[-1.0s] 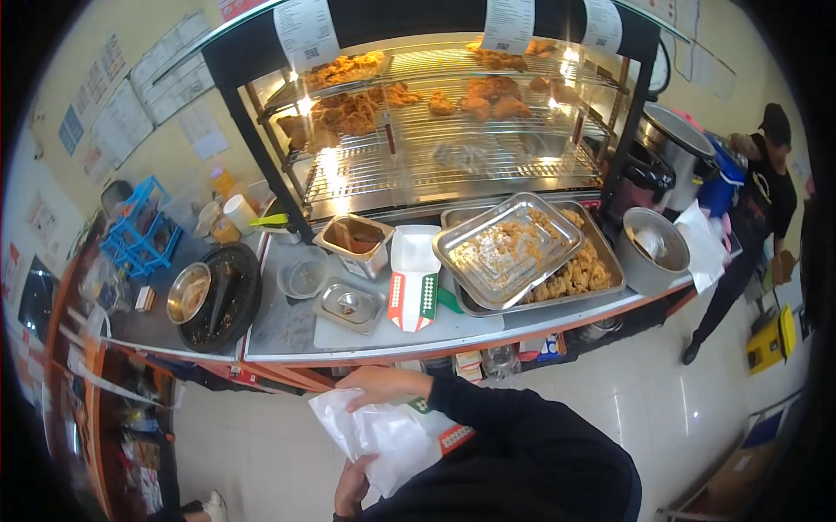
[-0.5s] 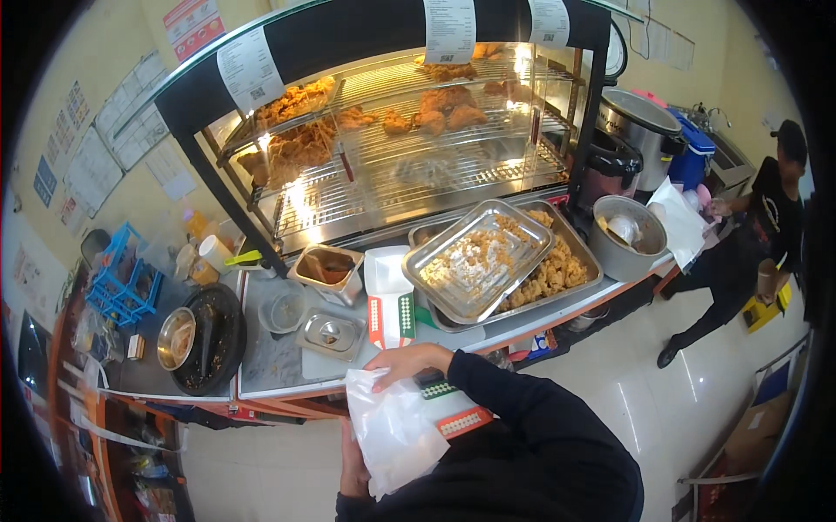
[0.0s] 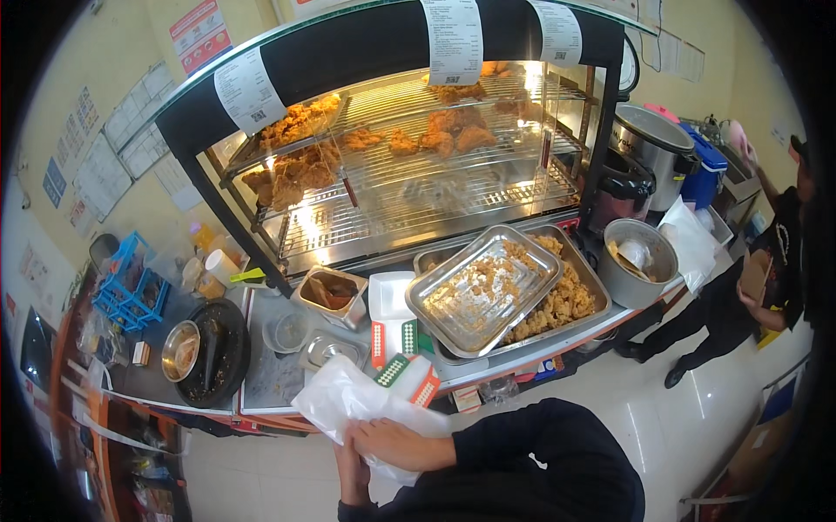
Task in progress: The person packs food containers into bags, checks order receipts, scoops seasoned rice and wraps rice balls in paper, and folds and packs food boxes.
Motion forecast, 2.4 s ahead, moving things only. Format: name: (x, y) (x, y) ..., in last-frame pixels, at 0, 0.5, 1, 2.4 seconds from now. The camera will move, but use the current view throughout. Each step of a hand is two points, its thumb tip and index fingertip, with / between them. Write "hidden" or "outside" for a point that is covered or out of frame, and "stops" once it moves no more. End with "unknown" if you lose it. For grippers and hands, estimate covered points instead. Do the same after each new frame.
white plastic bag: (362, 411) (356, 432) (374, 425) (373, 415)
right hand: (370, 449)/(357, 434) (374, 428)/(366, 421) (343, 400)/(346, 383) (385, 435)/(372, 431)

